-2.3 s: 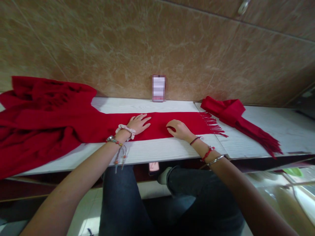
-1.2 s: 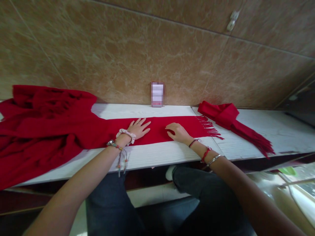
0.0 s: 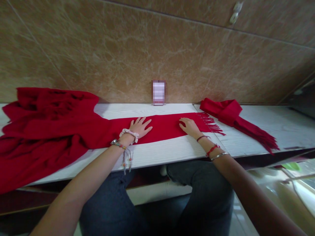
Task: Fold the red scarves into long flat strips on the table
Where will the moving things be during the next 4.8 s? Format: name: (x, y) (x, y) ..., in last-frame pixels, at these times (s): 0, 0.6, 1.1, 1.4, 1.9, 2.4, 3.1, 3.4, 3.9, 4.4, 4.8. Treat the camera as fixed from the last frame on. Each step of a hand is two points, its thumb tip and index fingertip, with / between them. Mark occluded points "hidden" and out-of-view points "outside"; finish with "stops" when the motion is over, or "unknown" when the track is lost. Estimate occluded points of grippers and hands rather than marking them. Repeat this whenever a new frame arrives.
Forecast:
right hand: (180, 124)/(178, 121) (179, 124)/(177, 121) (179, 124)/(176, 120) (178, 124)/(175, 121) (176, 122)/(174, 120) (175, 123)/(173, 117) (166, 123)/(165, 115) (173, 122)/(171, 117) (184, 120)/(182, 115) stops

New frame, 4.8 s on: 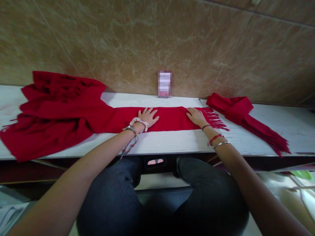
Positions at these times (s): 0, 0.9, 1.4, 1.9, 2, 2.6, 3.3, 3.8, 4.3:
left hand: (158, 117)/(157, 110) (154, 117)/(149, 111) (152, 119)/(148, 113) (150, 118)/(146, 111) (150, 120)/(147, 113) (146, 127)/(144, 118) (138, 129)/(140, 129) (137, 130)/(139, 131) (138, 131)/(140, 133)
right hand: (187, 113)/(186, 109) (185, 119)/(183, 113) (179, 117)/(179, 111) (174, 121)/(172, 115) (177, 119)/(176, 112) (178, 122)/(174, 116) (155, 133)/(154, 131) (155, 130)/(155, 133) (157, 131)/(151, 133)

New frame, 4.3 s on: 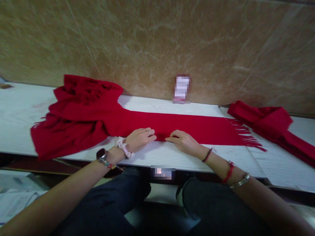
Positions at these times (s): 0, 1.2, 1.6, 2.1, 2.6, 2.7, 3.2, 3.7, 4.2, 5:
red fringed scarf: (132, 122) (134, 120) (134, 120) (134, 120) (134, 120) (134, 120) (134, 120) (134, 120) (156, 113) (176, 113)
left hand: (151, 138)/(153, 140) (153, 123)/(152, 116) (153, 121)/(152, 115) (157, 122)/(156, 115) (167, 131)/(167, 122) (166, 132)/(167, 124) (163, 120)/(165, 114) (174, 114)/(175, 112) (194, 115)/(190, 116) (202, 78)/(197, 82)
right hand: (171, 140)/(165, 141) (173, 128)/(171, 121) (219, 124)/(218, 118) (190, 123)/(187, 117) (175, 132)/(175, 122) (177, 138)/(175, 128) (207, 132)/(205, 122) (190, 146)/(186, 145) (204, 143)/(199, 142) (218, 121)/(209, 120)

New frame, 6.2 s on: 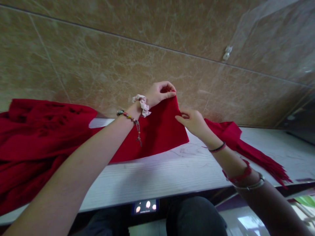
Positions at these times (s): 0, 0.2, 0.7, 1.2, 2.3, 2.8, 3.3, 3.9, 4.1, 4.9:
red fringed scarf: (129, 147) (129, 150) (125, 140) (135, 139) (125, 146) (127, 145) (120, 149) (116, 151) (116, 151) (121, 153)
left hand: (176, 94)/(174, 93) (177, 95)/(174, 94) (163, 80)/(160, 81) (194, 121)/(193, 120) (177, 139)/(175, 138) (180, 135)/(180, 134) (166, 153)/(164, 143) (158, 151)/(158, 143) (172, 164)/(171, 157) (173, 160)/(176, 160)
right hand: (176, 117)/(174, 119) (180, 120)/(180, 122) (168, 107)/(168, 106) (196, 136)/(197, 138) (188, 136)/(186, 137) (191, 135)/(188, 135) (192, 135)/(187, 134) (188, 145)/(184, 139) (190, 152)/(185, 148) (195, 160)/(194, 162)

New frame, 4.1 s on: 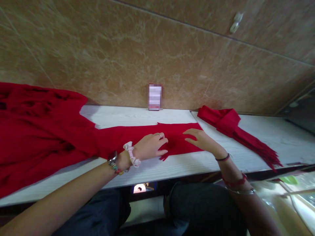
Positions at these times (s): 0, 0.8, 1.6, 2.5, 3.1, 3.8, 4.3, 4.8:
red fringed scarf: (109, 140) (114, 141) (112, 140) (112, 139) (113, 141) (112, 139) (113, 138) (118, 137)
left hand: (166, 151)/(166, 144) (167, 148)/(170, 147) (161, 150)/(169, 150) (155, 151)/(172, 150) (157, 153)/(173, 150) (161, 155)/(173, 148) (161, 148)/(163, 137) (160, 142)/(161, 134)
right hand: (185, 140)/(181, 136) (190, 147)/(189, 149) (194, 149)/(191, 151) (194, 149)/(191, 149) (177, 126)/(175, 125) (179, 123)/(175, 121) (178, 131)/(175, 125) (172, 135)/(168, 127)

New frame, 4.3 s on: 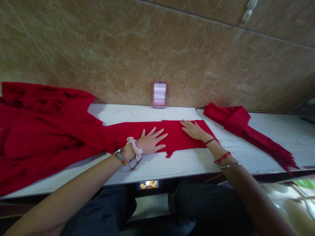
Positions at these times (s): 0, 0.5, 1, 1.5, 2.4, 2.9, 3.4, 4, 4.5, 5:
red fringed scarf: (119, 135) (124, 135) (131, 130) (131, 135) (111, 129) (117, 136) (114, 135) (124, 131) (129, 125) (127, 126)
left hand: (166, 146)/(168, 135) (165, 140)/(166, 132) (154, 139)/(156, 129) (77, 134)/(69, 113) unknown
right hand: (183, 129)/(180, 122) (177, 133)/(173, 125) (193, 132)/(188, 126) (151, 147)/(146, 135) (157, 146)/(151, 135) (161, 142)/(155, 135) (162, 140)/(156, 135) (174, 145)/(163, 133) (175, 132)/(170, 128) (172, 137)/(167, 130)

